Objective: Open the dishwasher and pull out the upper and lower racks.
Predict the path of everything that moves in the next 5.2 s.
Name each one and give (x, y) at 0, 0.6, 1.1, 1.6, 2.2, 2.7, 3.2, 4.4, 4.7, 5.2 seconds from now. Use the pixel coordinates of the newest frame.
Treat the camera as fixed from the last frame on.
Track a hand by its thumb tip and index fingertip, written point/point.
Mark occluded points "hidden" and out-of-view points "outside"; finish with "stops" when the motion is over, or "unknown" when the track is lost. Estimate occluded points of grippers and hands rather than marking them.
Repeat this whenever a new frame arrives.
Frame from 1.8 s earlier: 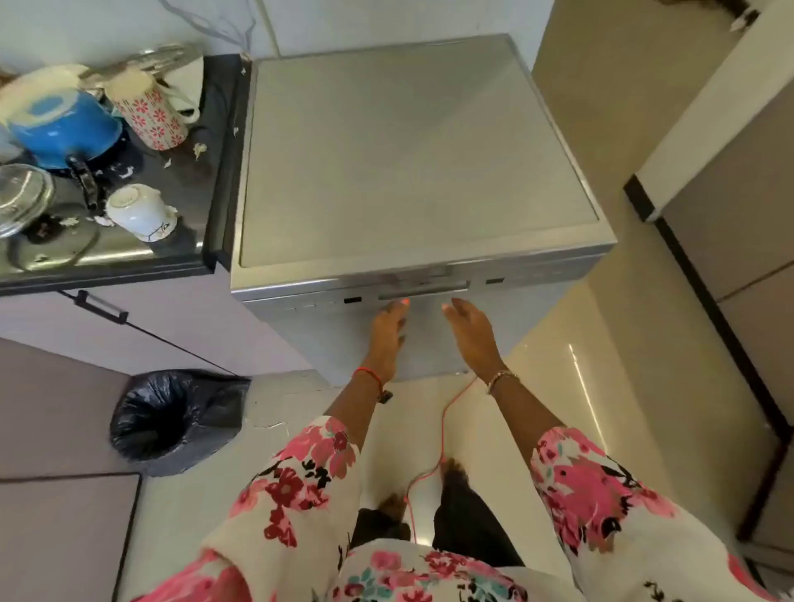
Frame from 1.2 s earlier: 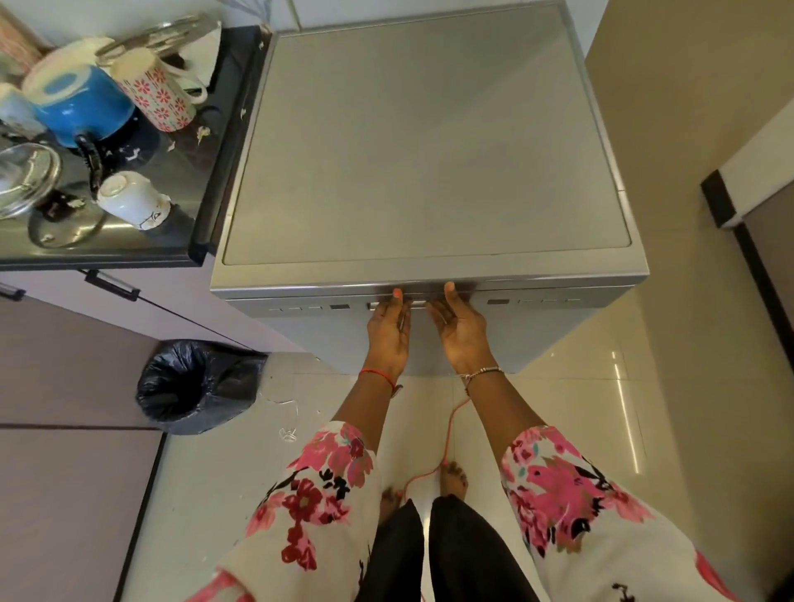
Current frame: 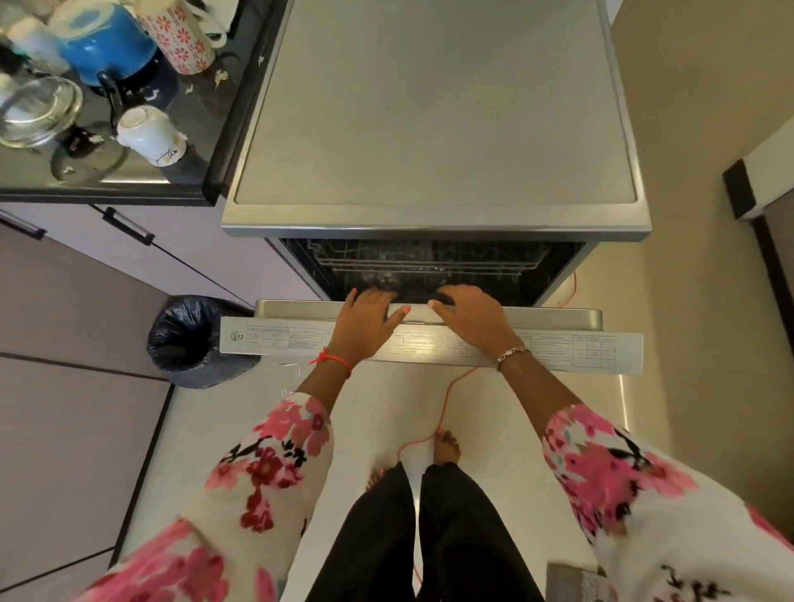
silver dishwasher door: (431, 333) (431, 421) (428, 437) (434, 427) stops
lower wire dish rack with tines: hidden (432, 287) (432, 287) (432, 287) (432, 287) (432, 287) (434, 282) (430, 387) (429, 390) (423, 404)
left hand: (403, 306)/(394, 294) (398, 468)/(397, 446) (400, 564)/(405, 534) (402, 544)/(409, 522) (411, 496)/(408, 483) (414, 345)/(415, 336) (404, 308)/(410, 307) (385, 503)/(394, 493) (387, 502)/(395, 496) (400, 392)/(401, 379)
right hand: (432, 300)/(440, 298) (430, 458)/(438, 447) (424, 556)/(434, 537) (442, 551)/(436, 521) (430, 505)/(437, 483) (457, 341)/(457, 335) (446, 304)/(444, 308) (445, 504)/(440, 502) (447, 506)/(441, 503) (441, 389)/(438, 386)

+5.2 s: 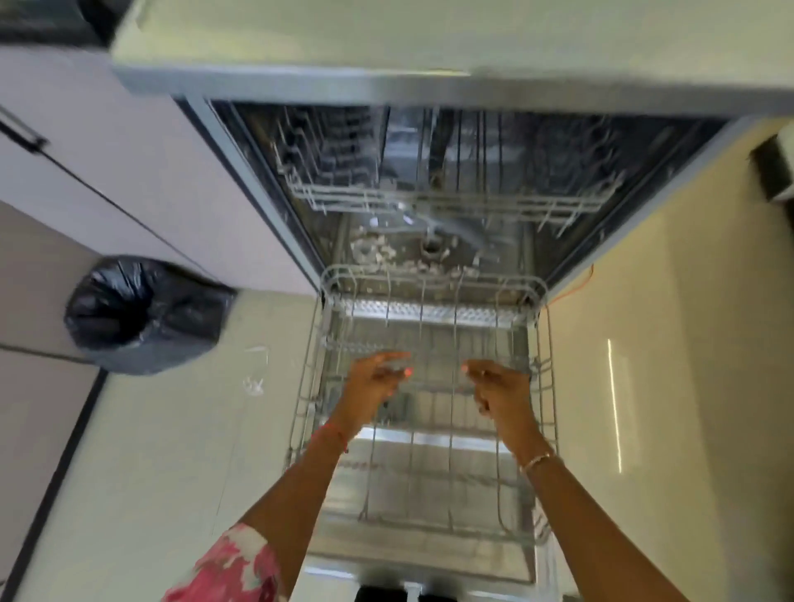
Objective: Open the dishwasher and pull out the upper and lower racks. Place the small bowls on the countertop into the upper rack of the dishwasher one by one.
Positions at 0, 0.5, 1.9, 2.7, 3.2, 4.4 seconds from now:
upper wire dish rack with spray arm: (447, 168) (447, 184) (441, 328) (440, 338) (470, 316) (470, 316)
left hand: (404, 377)/(405, 360) (408, 203)/(414, 196) (372, 548)/(393, 535) (376, 579)/(388, 567) (182, 498)/(168, 418) outside
right hand: (463, 374)/(460, 370) (470, 206)/(473, 198) (481, 560)/(475, 550) (488, 596)/(476, 576) (316, 457)/(347, 425) outside

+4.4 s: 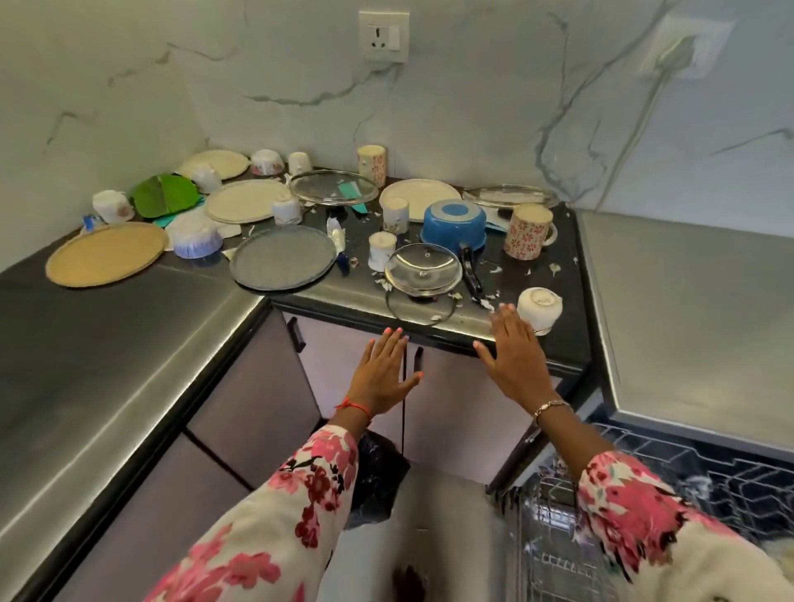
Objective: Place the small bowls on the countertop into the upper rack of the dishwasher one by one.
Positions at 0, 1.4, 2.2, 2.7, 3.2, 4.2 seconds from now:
small white cup with dark print: (538, 310) (532, 341) outside outside outside outside
left hand: (420, 368)/(404, 329) (454, 391)/(448, 345) outside outside outside outside
right hand: (478, 343)/(494, 311) (516, 348)/(530, 318) outside outside outside outside

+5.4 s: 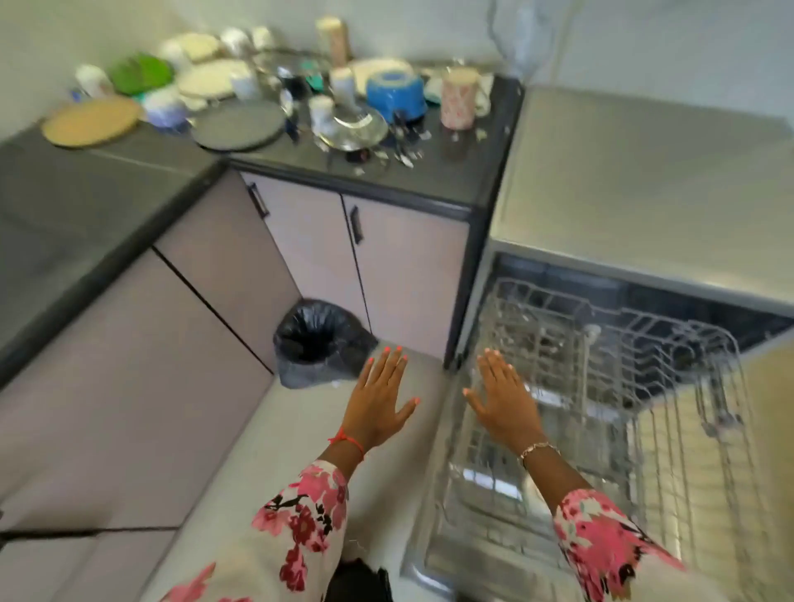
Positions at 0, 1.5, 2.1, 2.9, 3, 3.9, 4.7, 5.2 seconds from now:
small white patterned cup: (323, 114) (316, 114) (303, 110) (305, 324) (322, 363) (570, 452) (543, 449) (542, 449)
left hand: (417, 394)/(404, 351) (299, 154)/(291, 133) (297, 156)/(290, 136) (280, 342)/(270, 309) (292, 376)/(282, 340) (500, 461)/(495, 416) (460, 443)/(478, 408) (462, 438)/(480, 407)
right hand: (466, 387)/(482, 351) (312, 115)/(314, 96) (300, 113)/(297, 97) (297, 325)/(305, 302) (311, 365)/(321, 341) (571, 463)/(572, 431) (536, 457)/(540, 430) (533, 459)/(541, 432)

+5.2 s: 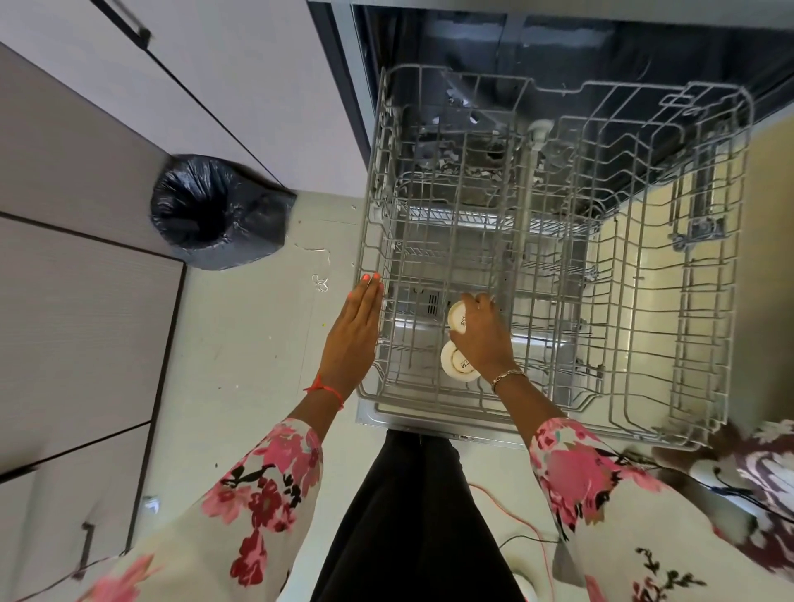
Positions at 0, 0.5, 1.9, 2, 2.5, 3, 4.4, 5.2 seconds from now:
small white floral cup: outside outside outside outside outside outside (233, 355) (482, 278)
left hand: (355, 331)/(375, 287) (362, 338)/(363, 289) outside outside outside outside (194, 365)/(173, 308) (377, 269)/(358, 224)
right hand: (453, 330)/(464, 294) (444, 316)/(468, 285) outside outside outside outside (220, 376)/(231, 318) (474, 294)/(493, 251)

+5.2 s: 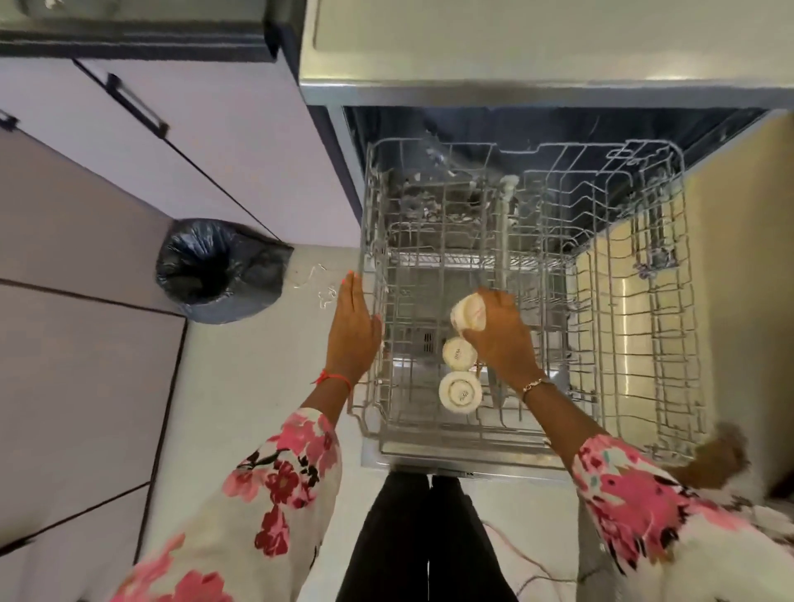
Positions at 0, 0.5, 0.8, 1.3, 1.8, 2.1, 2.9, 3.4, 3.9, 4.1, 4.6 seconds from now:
left hand: (374, 313)/(354, 274) (357, 310)/(351, 279) (359, 307)/(355, 281) (360, 307)/(353, 278) (248, 334)/(218, 292) (57, 306)/(15, 261) outside outside outside outside outside
right hand: (463, 330)/(477, 290) (452, 328)/(462, 291) (452, 326)/(460, 291) (445, 322)/(470, 284) (329, 290)/(341, 247) (166, 253)/(177, 206) outside outside outside outside outside

